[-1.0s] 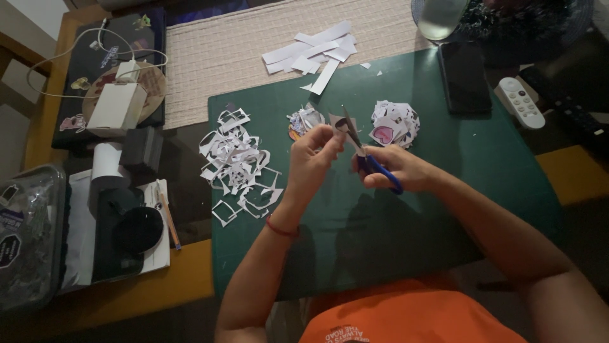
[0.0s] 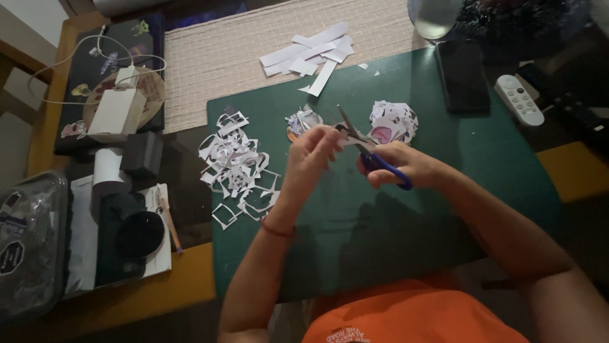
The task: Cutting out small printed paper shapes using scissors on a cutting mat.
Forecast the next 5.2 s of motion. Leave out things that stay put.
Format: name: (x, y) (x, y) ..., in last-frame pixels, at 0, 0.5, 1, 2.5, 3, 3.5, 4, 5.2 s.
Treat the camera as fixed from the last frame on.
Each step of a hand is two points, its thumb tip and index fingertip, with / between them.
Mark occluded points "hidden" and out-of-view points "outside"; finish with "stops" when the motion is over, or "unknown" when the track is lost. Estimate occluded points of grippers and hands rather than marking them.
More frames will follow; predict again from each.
left hand: (336, 134)/(340, 139) (339, 136)/(341, 139) (339, 135)/(340, 139) (347, 137)/(348, 141) (348, 140)/(349, 147) (349, 139)/(352, 145) (350, 138)/(352, 146) (335, 130)/(338, 133)

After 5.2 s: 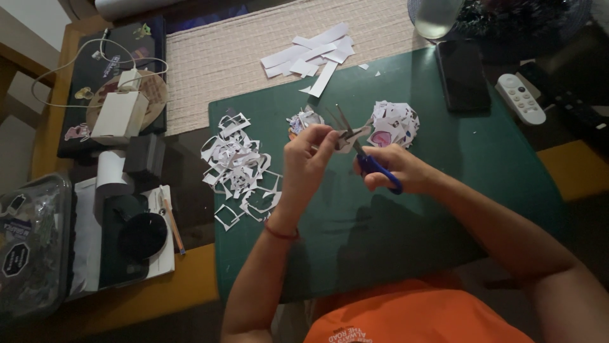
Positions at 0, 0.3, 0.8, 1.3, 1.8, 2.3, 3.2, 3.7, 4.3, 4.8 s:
small printed paper piece: (348, 139) (348, 140) (349, 140) (349, 140) (350, 140) (346, 143) (337, 128) (333, 129) (333, 130) (340, 135)

